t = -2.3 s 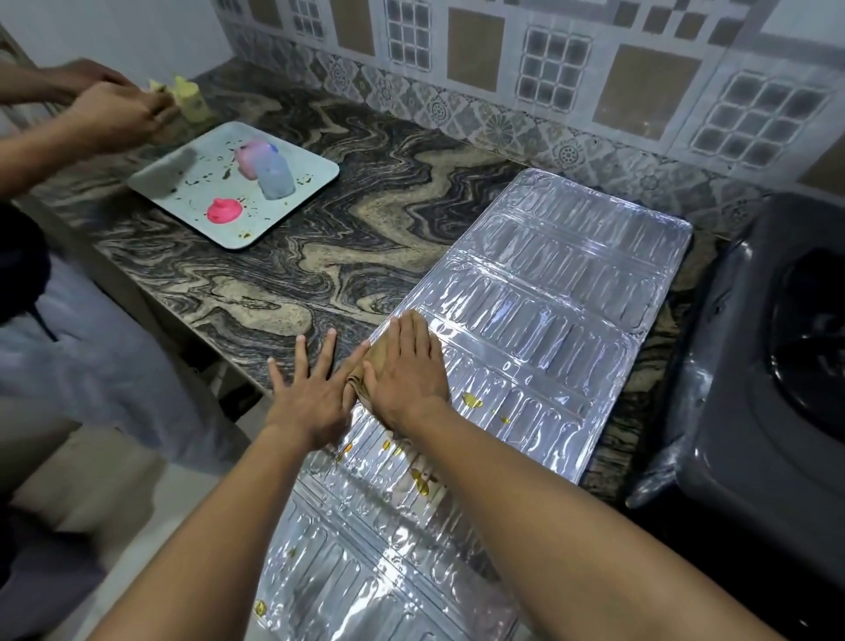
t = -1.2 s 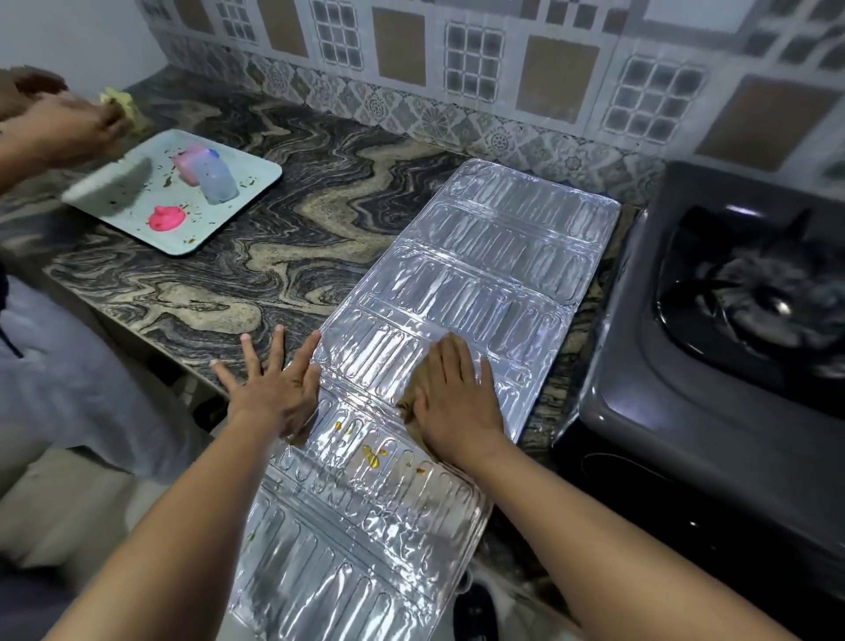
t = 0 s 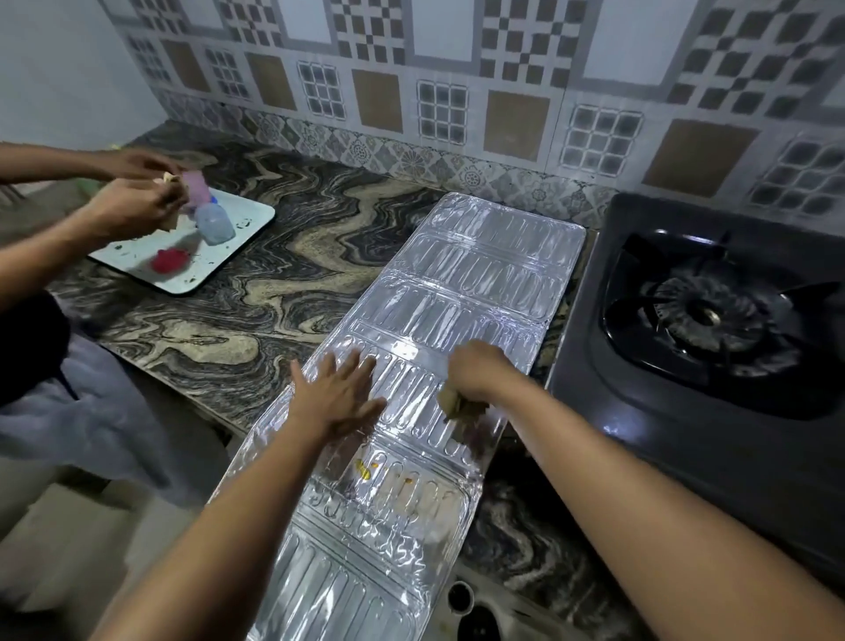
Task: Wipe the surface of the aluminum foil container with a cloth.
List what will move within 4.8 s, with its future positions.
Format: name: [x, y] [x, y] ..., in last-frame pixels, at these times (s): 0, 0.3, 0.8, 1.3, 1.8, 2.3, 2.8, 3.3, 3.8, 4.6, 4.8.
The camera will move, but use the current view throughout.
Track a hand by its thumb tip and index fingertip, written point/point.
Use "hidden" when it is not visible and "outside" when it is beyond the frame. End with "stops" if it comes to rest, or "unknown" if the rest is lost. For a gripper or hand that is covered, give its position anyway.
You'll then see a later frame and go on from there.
folding aluminum foil splash guard: [426, 359] [426, 359] [426, 359] [426, 359] [426, 359] [426, 359] [426, 359] [426, 359] [426, 359] [401, 402] [395, 408]
olive-brown cloth: [461, 400] [448, 331] [344, 400] [277, 461] [283, 466] [314, 482] [374, 521] [425, 549] [436, 536] [189, 622] [194, 603]
left hand: [387, 397]/[373, 353] [396, 388]/[379, 346] [282, 424]/[291, 398] [271, 425]/[282, 414] [274, 425]/[286, 404] [297, 423]/[286, 397] [298, 424]/[284, 394] [298, 424]/[288, 395] [255, 448]/[230, 409] [187, 564]/[217, 558] [188, 570]/[222, 563]
right hand: [448, 379]/[454, 376] [460, 284]/[444, 313] [328, 347]/[333, 376] [269, 437]/[282, 388] [269, 449]/[285, 401] [307, 477]/[324, 417] [371, 510]/[383, 446] [429, 528]/[434, 467] [445, 486]/[435, 504] [182, 583]/[196, 589] [177, 617]/[212, 554]

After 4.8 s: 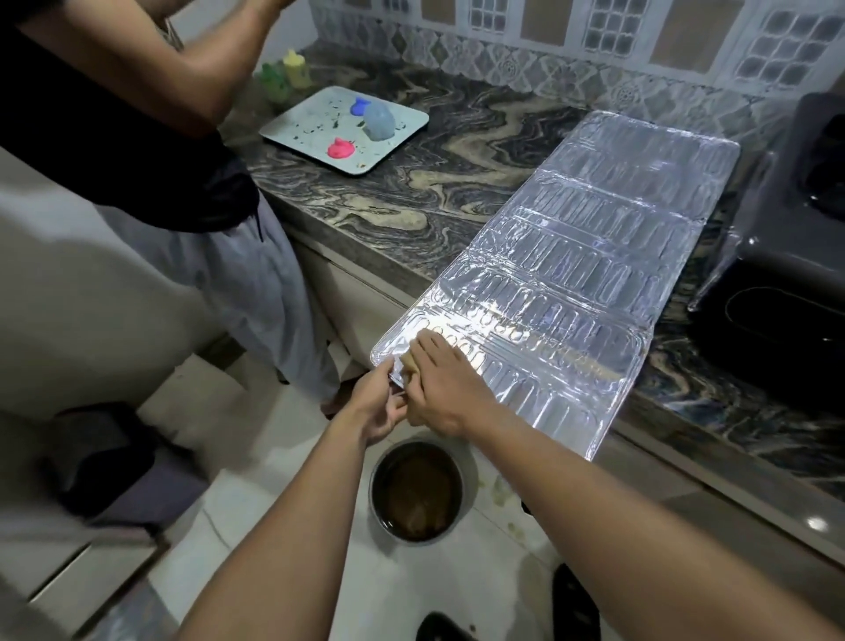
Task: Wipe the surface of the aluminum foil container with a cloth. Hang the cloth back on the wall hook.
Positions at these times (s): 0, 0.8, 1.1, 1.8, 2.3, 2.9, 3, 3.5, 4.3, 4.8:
folding aluminum foil splash guard: [572, 260] [583, 254] [584, 251] [588, 252] [597, 259] [608, 252] [630, 284] stops
olive-brown cloth: [411, 374] [513, 433] [538, 415] [462, 404] [558, 454] [615, 440] [610, 397] outside outside outside
left hand: [396, 359]/[410, 369] [402, 357]/[415, 360] [405, 360]/[418, 363] [400, 361]/[421, 369] [403, 367]/[419, 369] [402, 363]/[359, 366] [426, 343]/[396, 325] outside outside outside
right hand: [409, 372]/[415, 350] [513, 422]/[502, 378] [523, 386]/[520, 391] [483, 429]/[480, 438] [589, 465]/[577, 480] [601, 412]/[572, 412] [619, 371]/[577, 360] outside outside outside

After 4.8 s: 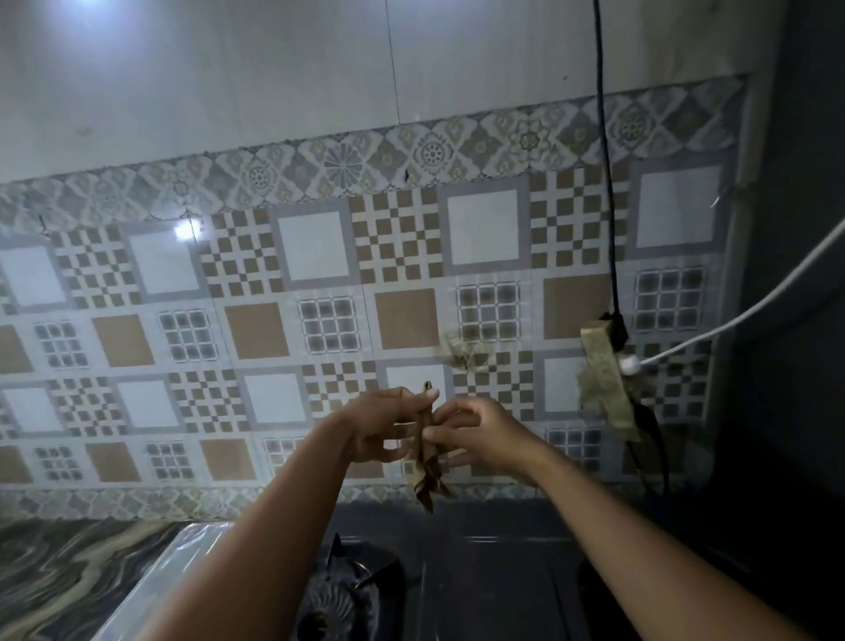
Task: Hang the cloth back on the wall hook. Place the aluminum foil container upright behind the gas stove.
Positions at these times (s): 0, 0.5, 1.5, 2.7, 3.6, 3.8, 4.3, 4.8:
folding aluminum foil splash guard: [165, 575] [165, 575] [165, 575] [165, 575] outside outside outside [145, 455]
olive-brown cloth: [426, 456] [463, 413] [432, 375] stops
left hand: [441, 395]/[424, 412] [445, 374]/[440, 368] [434, 424]/[439, 412] outside outside outside outside outside
right hand: [425, 433]/[432, 421] [498, 372]/[491, 368] [504, 438]/[506, 444] outside outside outside/[35, 639] [136, 457]/[130, 468] [267, 367]/[266, 377]

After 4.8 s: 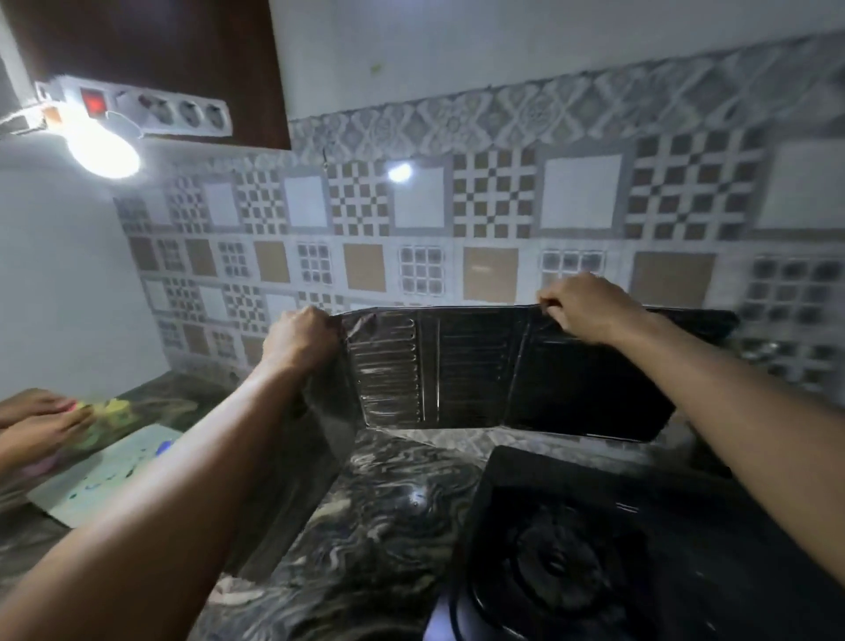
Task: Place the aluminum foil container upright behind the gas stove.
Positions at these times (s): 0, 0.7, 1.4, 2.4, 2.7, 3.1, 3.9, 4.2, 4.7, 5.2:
folding aluminum foil splash guard: [433, 370] [583, 401] [571, 410] [583, 422] [561, 425] [549, 430] stops
left hand: [327, 333]/[323, 332] [507, 336]/[496, 344] [504, 344]/[489, 352] [493, 390]/[483, 393] [468, 389]/[461, 390] [486, 394]/[493, 403] [494, 388]/[505, 393] [494, 384]/[501, 395] [496, 389]/[502, 394] [505, 389]/[509, 400]
right hand: [550, 311]/[551, 321] [740, 367]/[741, 377] [715, 378]/[702, 385] [589, 374]/[576, 346] [521, 375]/[515, 356] [511, 377]/[515, 377] [510, 373]/[513, 370] [516, 379]/[518, 368] stops

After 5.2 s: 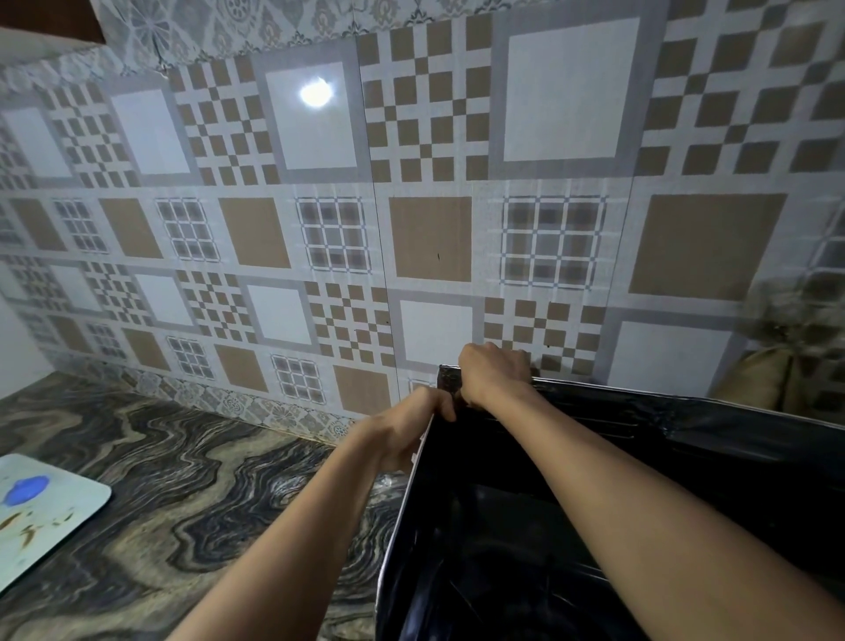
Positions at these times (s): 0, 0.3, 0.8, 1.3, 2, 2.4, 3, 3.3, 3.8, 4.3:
folding aluminum foil splash guard: [515, 459] [515, 456] [515, 454] [548, 441] [565, 448] [553, 444] [551, 445] [549, 445] [568, 450] [575, 456]
left hand: [452, 420]/[458, 436] [455, 421]/[463, 434] [457, 412]/[468, 427] [441, 342]/[435, 337] [515, 372]/[520, 368] [492, 372]/[485, 365] [486, 378]/[483, 370] [487, 374]/[480, 369] [636, 387]/[651, 385] [653, 396]/[659, 391]
right hand: [472, 387]/[469, 367] [478, 387]/[472, 369] [476, 387]/[470, 369] [475, 391]/[475, 360] [573, 382]/[566, 379] [573, 376]/[562, 379] [566, 382]/[558, 380] [571, 389]/[558, 377] [730, 394]/[694, 390] [726, 400]/[702, 404]

